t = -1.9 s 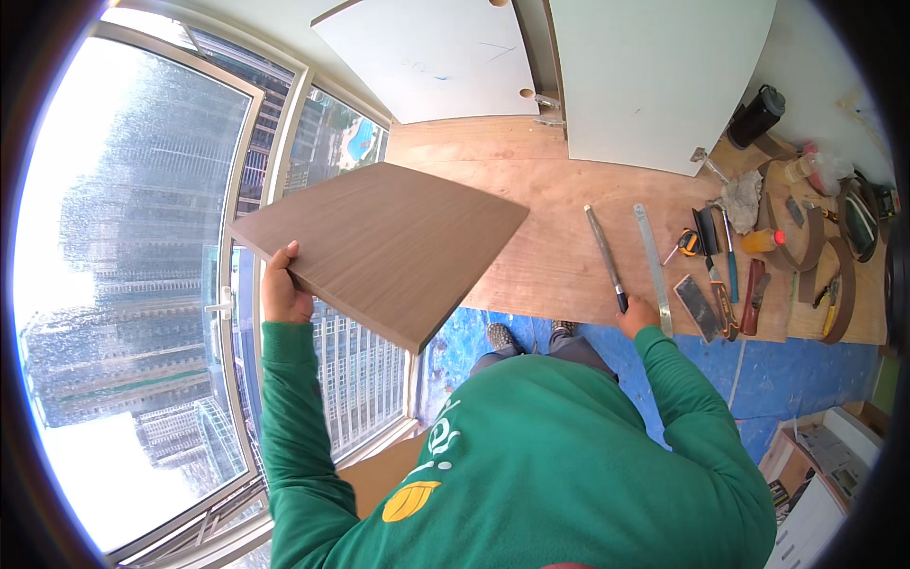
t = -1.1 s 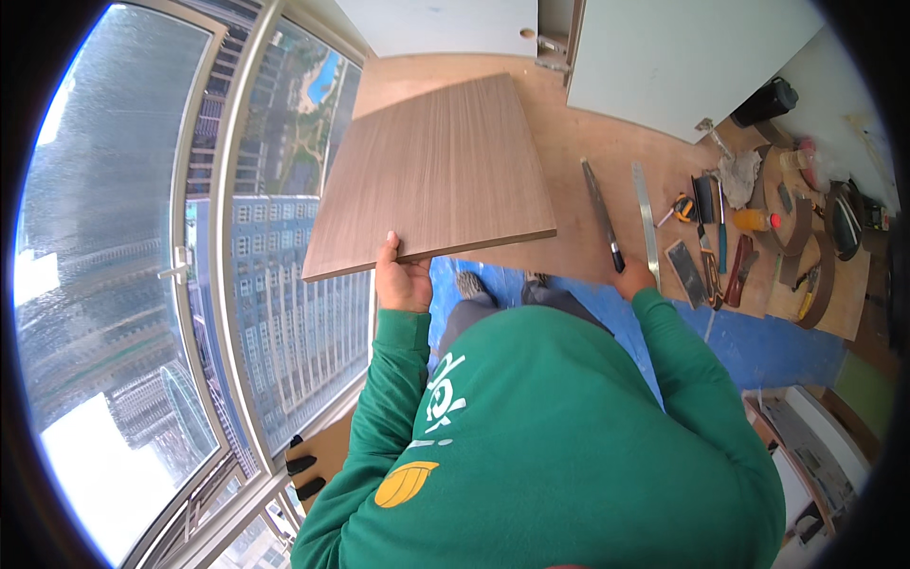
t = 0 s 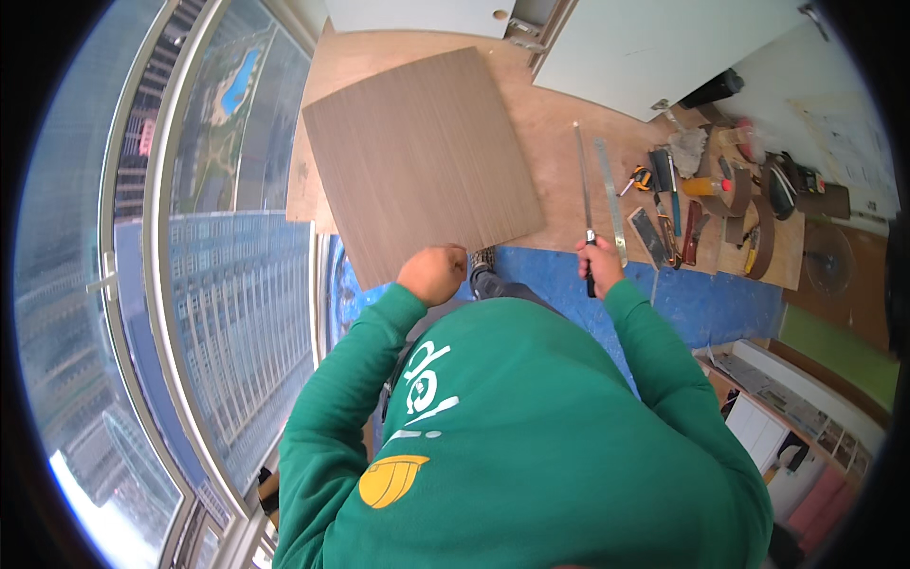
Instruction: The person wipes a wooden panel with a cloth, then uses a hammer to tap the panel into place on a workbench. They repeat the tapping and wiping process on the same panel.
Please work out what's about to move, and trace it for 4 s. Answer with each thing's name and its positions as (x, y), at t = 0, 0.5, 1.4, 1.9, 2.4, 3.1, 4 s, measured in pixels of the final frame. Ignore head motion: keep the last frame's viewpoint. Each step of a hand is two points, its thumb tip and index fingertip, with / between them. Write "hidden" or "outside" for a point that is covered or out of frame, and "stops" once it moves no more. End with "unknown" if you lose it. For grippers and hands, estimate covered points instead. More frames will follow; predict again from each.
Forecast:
metal file with black handle: (587, 209) (550, 261) (531, 332) (534, 292) (528, 279) (541, 247) (543, 247)
left hand: (456, 278)/(463, 269) outside/(545, 566) (436, 152)/(425, 123) (431, 154)/(421, 122) unknown
right hand: (580, 248)/(578, 246) (525, 295)/(522, 292) (527, 336)/(516, 334) (528, 298)/(537, 287) (522, 282)/(535, 263) (534, 260)/(547, 243) (538, 255)/(549, 241)

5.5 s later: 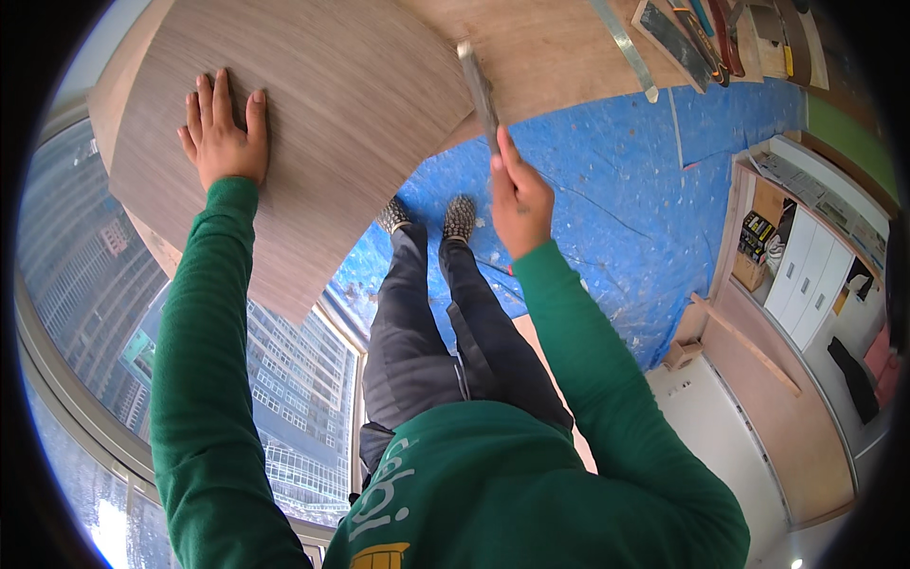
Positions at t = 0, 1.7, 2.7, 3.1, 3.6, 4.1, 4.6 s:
metal file with black handle: (498, 149) (479, 186) (435, 222) (474, 243) (466, 218) (466, 166) (466, 166)
right hand: (492, 168)/(498, 134) (480, 177)/(486, 144) (437, 240)/(437, 211) (493, 227)/(441, 238) (460, 226)/(468, 188) (460, 190)/(466, 150) (457, 187)/(460, 144)

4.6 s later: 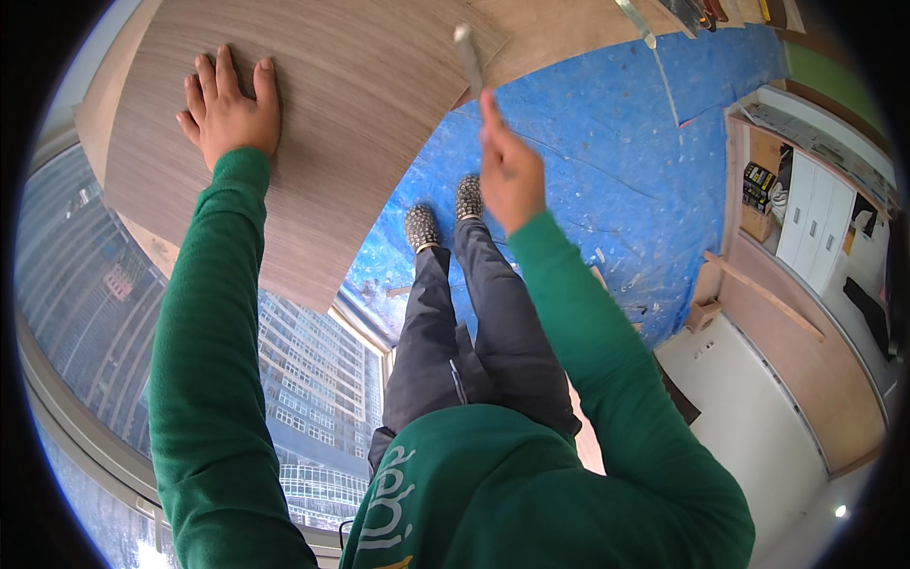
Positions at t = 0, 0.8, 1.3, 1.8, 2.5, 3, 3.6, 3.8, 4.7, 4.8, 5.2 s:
metal file with black handle: (488, 121) (500, 110) (489, 138) (472, 172) (499, 83) (463, 212) (456, 133) (456, 205) (454, 201) (459, 161) (449, 171)
right hand: (480, 144)/(479, 99) (491, 123)/(500, 84) (485, 139)/(489, 100) (467, 167)/(465, 125) (496, 94)/(499, 62) (462, 212)/(456, 172) (460, 158)/(460, 117) (451, 211)/(447, 178) (448, 195)/(448, 154) (455, 169)/(458, 127) (447, 174)/(442, 138)

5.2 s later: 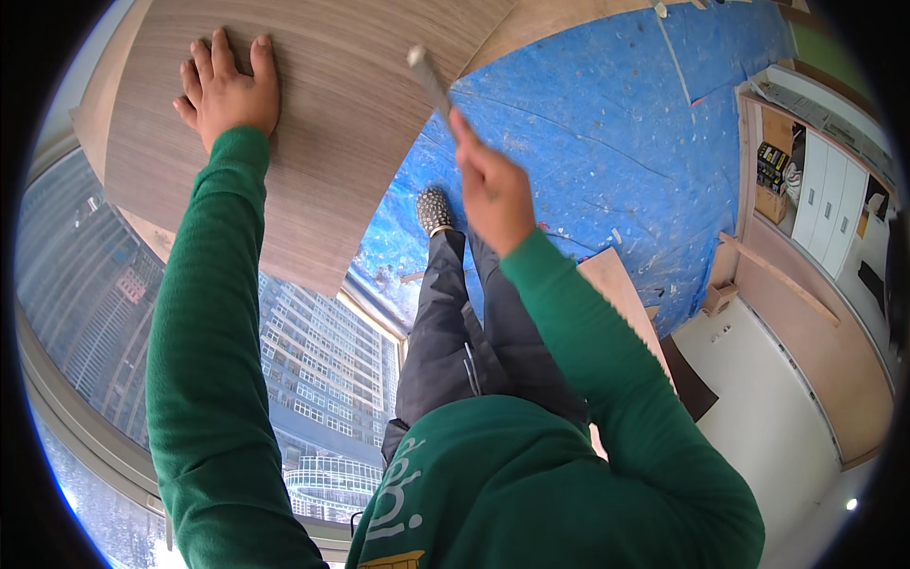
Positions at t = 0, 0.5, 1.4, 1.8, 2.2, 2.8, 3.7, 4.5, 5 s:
metal file with black handle: (461, 142) (485, 73) (499, 144) (485, 115) (484, 136) (440, 135) (451, 100) (477, 74) (447, 148)
right hand: (458, 146)/(451, 108) (477, 101)/(484, 53) (476, 154)/(479, 145) (439, 98)/(470, 116) (475, 128)/(476, 143) (434, 149)/(442, 169) (447, 116)/(447, 148) (472, 85)/(469, 118) (438, 152)/(443, 181)

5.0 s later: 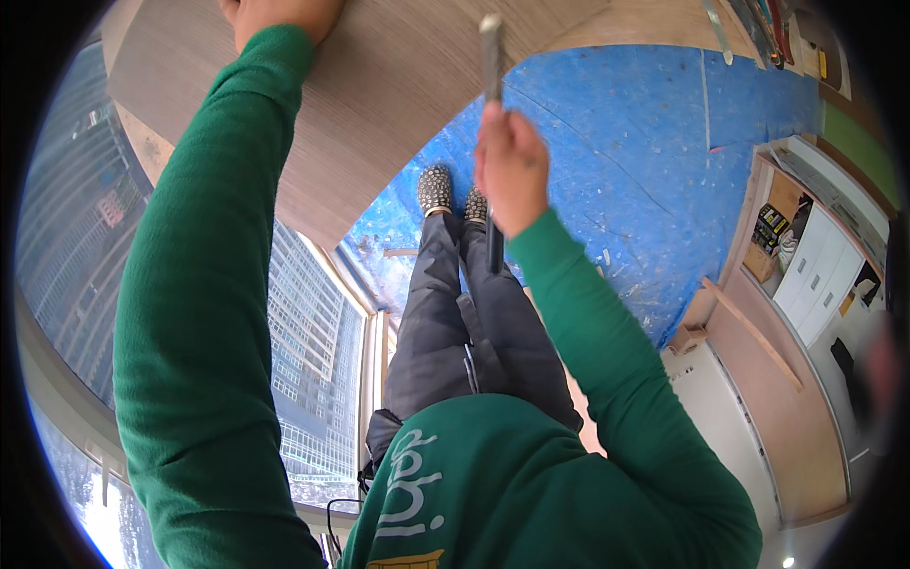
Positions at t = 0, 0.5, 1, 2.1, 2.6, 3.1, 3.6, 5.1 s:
metal file with black handle: (493, 121) (444, 207) (459, 170) (554, 283) (587, 322) (622, 313) (642, 263) (641, 265)
right hand: (484, 123)/(479, 154) (440, 176)/(443, 205) (454, 140)/(453, 178) (546, 282)/(554, 292) (580, 323)/(582, 332) (616, 313)/(615, 323) (635, 279)/(635, 287) (633, 269)/(634, 279)

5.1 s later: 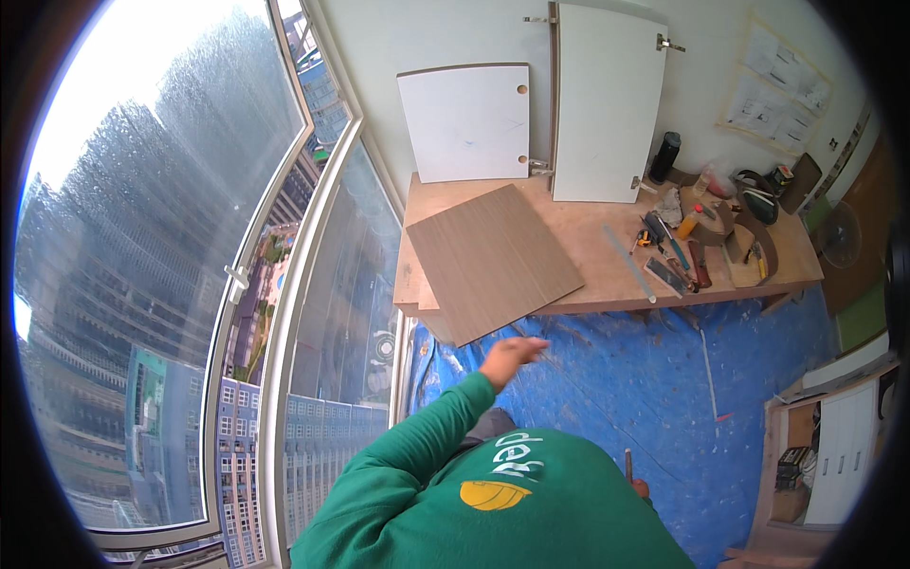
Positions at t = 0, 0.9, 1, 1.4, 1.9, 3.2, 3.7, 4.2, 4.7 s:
brown wood-grain panel: (492, 262) (492, 264) (496, 262) (512, 266) (493, 289) stops
metal file with black handle: (630, 475) (604, 473) (595, 486) (586, 506) (557, 447) (507, 391) (507, 384) (505, 385) (515, 364)
left hand: (537, 345)/(546, 346) (465, 339)/(466, 350) (471, 342)/(473, 353) (499, 356)/(505, 363) (496, 295)/(499, 281) (504, 272)/(504, 250) unknown
right hand: (623, 479)/(624, 488) (592, 476)/(598, 482) (583, 487)/(589, 492) (578, 500)/(578, 512) (555, 443)/(549, 459) (503, 383)/(504, 398) (505, 373)/(506, 390) (507, 369)/(507, 386) (514, 359)/(513, 377)

